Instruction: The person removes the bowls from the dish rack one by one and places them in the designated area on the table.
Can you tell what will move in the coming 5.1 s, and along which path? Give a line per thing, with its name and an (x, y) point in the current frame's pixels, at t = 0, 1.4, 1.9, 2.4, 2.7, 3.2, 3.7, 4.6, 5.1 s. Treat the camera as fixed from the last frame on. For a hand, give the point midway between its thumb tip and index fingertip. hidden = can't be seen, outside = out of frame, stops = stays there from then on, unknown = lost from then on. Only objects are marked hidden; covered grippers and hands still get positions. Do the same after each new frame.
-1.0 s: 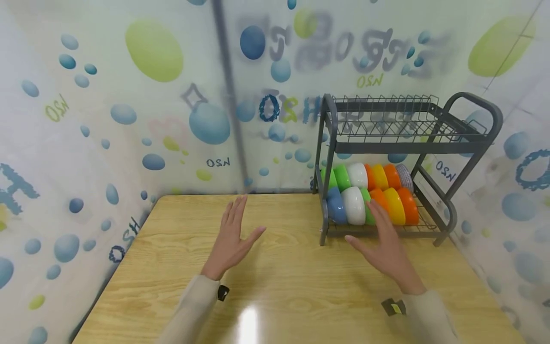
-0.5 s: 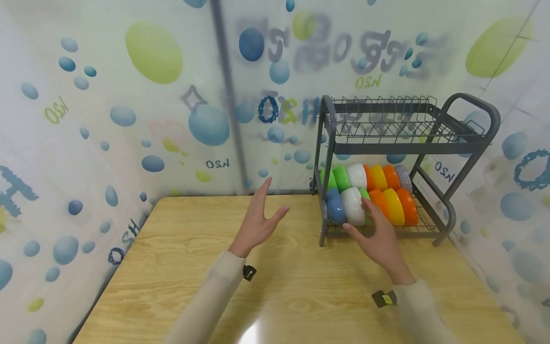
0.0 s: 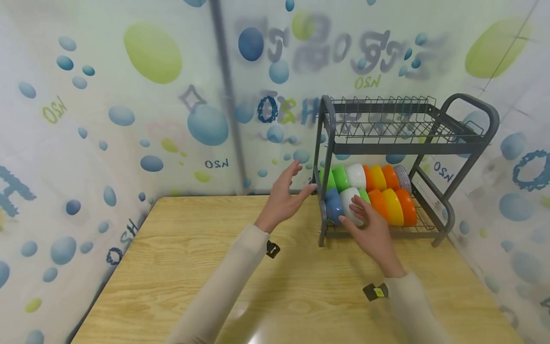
blue bowl: (334, 207) (335, 206) (340, 204) (342, 201) (342, 202) (340, 207) (329, 211) (304, 230) (297, 225)
left hand: (303, 171) (326, 160) (327, 160) (327, 160) (327, 160) (321, 163) (309, 194) (297, 253) (290, 247)
right hand: (343, 207) (337, 209) (344, 206) (350, 205) (351, 208) (349, 221) (339, 227) (318, 243) (313, 234)

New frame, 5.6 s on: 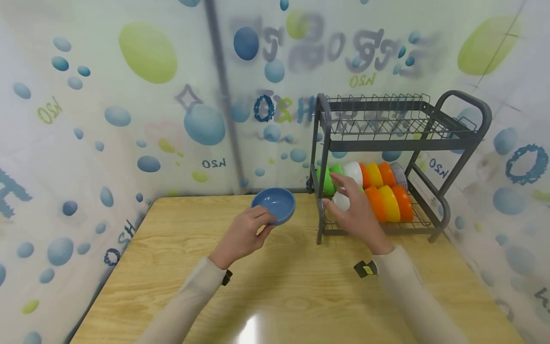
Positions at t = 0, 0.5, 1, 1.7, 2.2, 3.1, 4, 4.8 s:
blue bowl: (273, 206) (247, 197) (225, 194) (210, 204) (210, 207) stops
left hand: (270, 226) (247, 215) (227, 209) (212, 217) (212, 220) (221, 211) (266, 195) (309, 162)
right hand: (322, 187) (320, 164) (319, 160) (319, 162) (319, 161) (319, 161) (318, 162) (327, 170)

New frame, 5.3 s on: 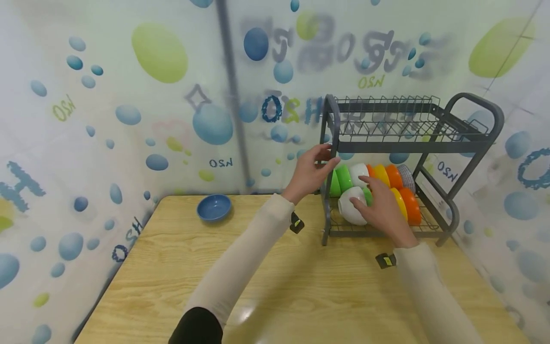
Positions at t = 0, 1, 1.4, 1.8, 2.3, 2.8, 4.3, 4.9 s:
white bowl: (352, 206) (352, 205) (352, 205) (352, 205) (351, 205) (352, 207) (346, 210) (336, 210)
left hand: (331, 152) (333, 154) (333, 154) (332, 154) (333, 154) (333, 154) (332, 153) (318, 181)
right hand: (351, 188) (360, 200) (358, 203) (358, 204) (359, 204) (362, 204) (361, 216) (349, 220)

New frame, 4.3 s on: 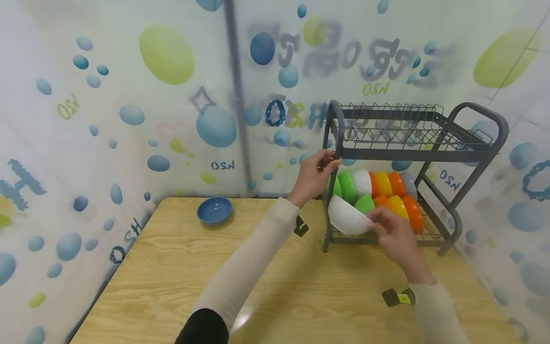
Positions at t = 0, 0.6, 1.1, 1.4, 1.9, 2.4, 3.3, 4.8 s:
white bowl: (349, 217) (338, 217) (324, 223) (314, 228) (304, 225) (289, 214) (258, 201) (250, 206)
left hand: (335, 159) (321, 186) (316, 236) (305, 250) (297, 247) (284, 234) (258, 215) (252, 216)
right hand: (363, 223) (352, 227) (338, 236) (330, 240) (316, 238) (337, 193) (331, 167) (331, 168)

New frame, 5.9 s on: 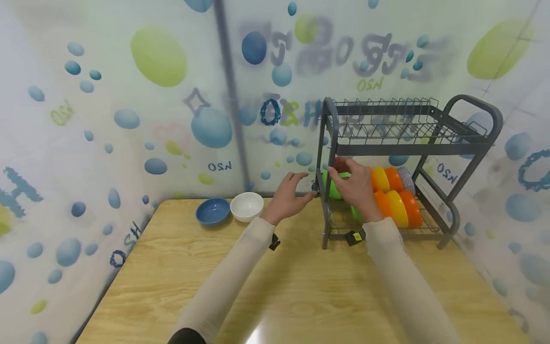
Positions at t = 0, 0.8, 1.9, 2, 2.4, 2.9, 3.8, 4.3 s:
green bowl: (356, 214) (356, 214) (361, 207) (361, 207) (360, 206) (355, 204) (353, 201) (345, 201)
left hand: (307, 183) (333, 158) (333, 161) (333, 161) (333, 161) (333, 161) (333, 162) (325, 167)
right hand: (327, 164) (361, 189) (368, 208) (370, 207) (372, 205) (367, 201) (365, 205) (359, 211)

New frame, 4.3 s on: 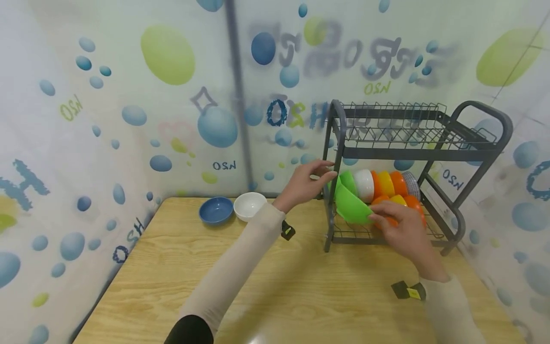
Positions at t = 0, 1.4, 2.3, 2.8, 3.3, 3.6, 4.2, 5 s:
green bowl: (352, 204) (317, 222) (301, 202) (292, 194) (290, 192) (288, 196) (287, 204) (286, 206)
left hand: (331, 169) (306, 239) (293, 220) (287, 211) (286, 208) (285, 211) (283, 218) (284, 220)
right hand: (364, 215) (326, 233) (332, 199) (335, 177) (332, 169) stops

